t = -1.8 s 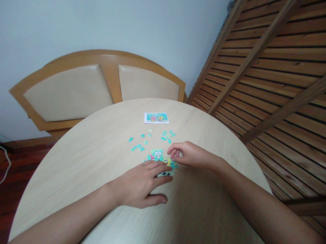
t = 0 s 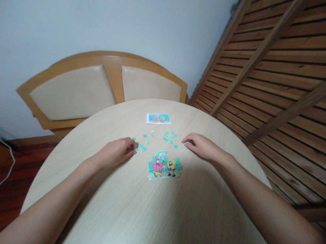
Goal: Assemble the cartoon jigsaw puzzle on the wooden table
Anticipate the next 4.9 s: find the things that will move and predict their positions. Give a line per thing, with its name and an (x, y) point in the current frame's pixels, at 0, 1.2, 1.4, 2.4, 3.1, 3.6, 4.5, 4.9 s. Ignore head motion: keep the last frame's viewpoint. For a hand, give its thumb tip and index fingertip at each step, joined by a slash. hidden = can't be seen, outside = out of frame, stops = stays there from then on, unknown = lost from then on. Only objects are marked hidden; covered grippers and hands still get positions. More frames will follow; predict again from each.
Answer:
teal puzzle piece: (136, 150) (147, 155) (148, 158) (150, 158) (150, 155) (150, 157) (142, 152) hidden
left hand: (135, 151)/(136, 150) (146, 152)/(150, 156) (149, 155)/(152, 159) (151, 158)/(154, 157) (147, 153)/(151, 153) (151, 158)/(151, 158) (143, 144)/(144, 144) (148, 150)/(152, 147)
right hand: (186, 144)/(182, 144) (185, 143)/(181, 142) (181, 142)/(178, 141) (164, 180)/(154, 165) stops

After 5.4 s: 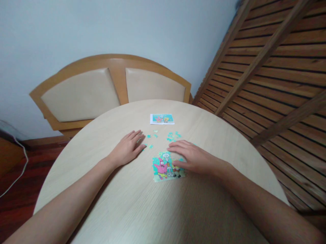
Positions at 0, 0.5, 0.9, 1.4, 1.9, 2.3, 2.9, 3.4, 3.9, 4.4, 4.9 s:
partly assembled cartoon puzzle: (169, 168) (169, 168) (169, 168) (170, 168) (170, 167) (167, 163) (165, 157) stops
pale green puzzle piece: hidden hidden hidden (186, 150) (185, 151) (184, 152) (183, 154) (182, 155) (181, 155) (179, 157) (179, 156)
right hand: (173, 164)/(166, 152) (177, 148)/(176, 136) (185, 145)/(182, 145) (187, 151)/(183, 149) (187, 151)/(183, 152) (184, 156)/(185, 150) (185, 159)/(185, 153) (184, 159)/(183, 154) (184, 160)/(182, 154) (181, 161)/(179, 156) (182, 160)/(180, 156)

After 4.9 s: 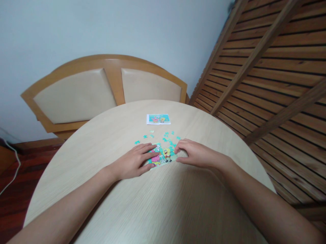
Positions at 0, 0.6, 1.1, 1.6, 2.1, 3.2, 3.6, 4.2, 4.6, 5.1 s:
partly assembled cartoon puzzle: (162, 157) (162, 159) (168, 168) stops
pale green puzzle piece: (175, 156) (176, 156) (184, 171) (184, 171) (184, 171) (184, 171) (184, 171) hidden hidden hidden
teal puzzle piece: hidden hidden (141, 146) (141, 146) (141, 146) (146, 148) (151, 153) (152, 157) stops
left hand: (154, 166)/(160, 155) (153, 167)/(162, 157) (157, 175)/(165, 164) (141, 149)/(144, 146) (135, 142)/(136, 142) (146, 149)/(147, 148) (150, 151)/(153, 153) (152, 153)/(154, 156) (152, 154)/(154, 157) (145, 147)/(148, 147)
right hand: (177, 160)/(176, 155) (176, 155)/(175, 155) (177, 149)/(172, 141) (188, 146)/(186, 144) (186, 141)/(183, 141) (182, 143)/(179, 139) (182, 144)/(179, 139) (167, 179)/(158, 164) stops

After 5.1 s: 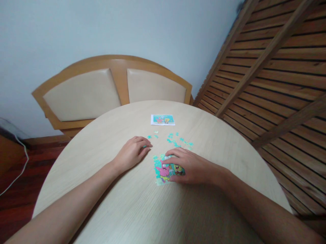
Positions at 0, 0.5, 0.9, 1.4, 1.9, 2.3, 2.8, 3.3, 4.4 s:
teal and pale green puzzle piece: (156, 137) (156, 137) (156, 138) (152, 154) (150, 156) (154, 158) stops
left hand: (149, 148)/(152, 148) (149, 149)/(157, 140) (150, 151)/(158, 140) (152, 153)/(153, 153) (150, 155)/(153, 154) (155, 154)/(156, 156) (155, 154)/(155, 157) (152, 153)/(154, 155) (144, 148)/(145, 146)
right hand: (170, 180)/(162, 164) (170, 180)/(162, 164) (170, 180)/(162, 164) (173, 179)/(166, 165) (173, 178)/(166, 165) (173, 178)/(166, 165) (172, 179)/(166, 165) (173, 178)/(166, 165) (192, 141)/(190, 141)

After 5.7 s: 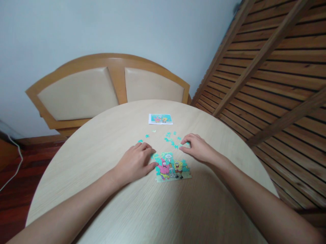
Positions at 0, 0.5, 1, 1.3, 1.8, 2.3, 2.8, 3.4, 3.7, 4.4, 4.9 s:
light green puzzle piece: (181, 147) (167, 154) (163, 156) (162, 156) (162, 157) (163, 156) (162, 156) (162, 157) (163, 157) (184, 146) (183, 152)
left hand: (156, 162)/(156, 154) (161, 166)/(160, 157) (161, 167)/(160, 158) (161, 167)/(160, 158) (161, 167)/(160, 158) (161, 166)/(159, 157) (162, 167)/(159, 158) (162, 167)/(160, 158) (162, 167)/(160, 158) (147, 149)/(146, 148) (142, 149)/(142, 147)
right hand: (180, 147)/(182, 145) (169, 153)/(167, 153) (165, 155)/(163, 156) (164, 156)/(162, 156) (164, 158)/(162, 155) (170, 151)/(164, 153) (165, 165)/(161, 155) (165, 160)/(163, 155) (166, 159)/(163, 155) (184, 143)/(183, 144) (178, 144)/(178, 143)

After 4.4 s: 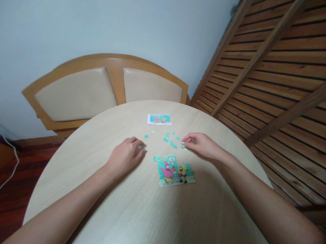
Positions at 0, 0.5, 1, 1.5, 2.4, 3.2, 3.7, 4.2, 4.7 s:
light green puzzle piece: (183, 146) (182, 152) (182, 152) (182, 152) (182, 152) (182, 152) (182, 152) (181, 155) (177, 157)
turquoise puzzle piece: (178, 138) (176, 141) (167, 147) (164, 154) (160, 158) (161, 158) (161, 158) hidden hidden
left hand: (146, 150)/(145, 148) (141, 149)/(141, 148) (159, 164)/(157, 156) (159, 164)/(158, 156) (159, 164)/(157, 157) (161, 165)/(159, 157) (165, 172)/(164, 158) (166, 176)/(166, 158) (166, 175)/(166, 158)
right hand: (183, 143)/(181, 144) (177, 144)/(177, 143) (168, 147)/(167, 144) (165, 153)/(163, 153) (162, 156)/(160, 157) (175, 146)/(169, 147) (183, 154)/(181, 149) (183, 158)/(180, 153) (178, 159)/(177, 155)

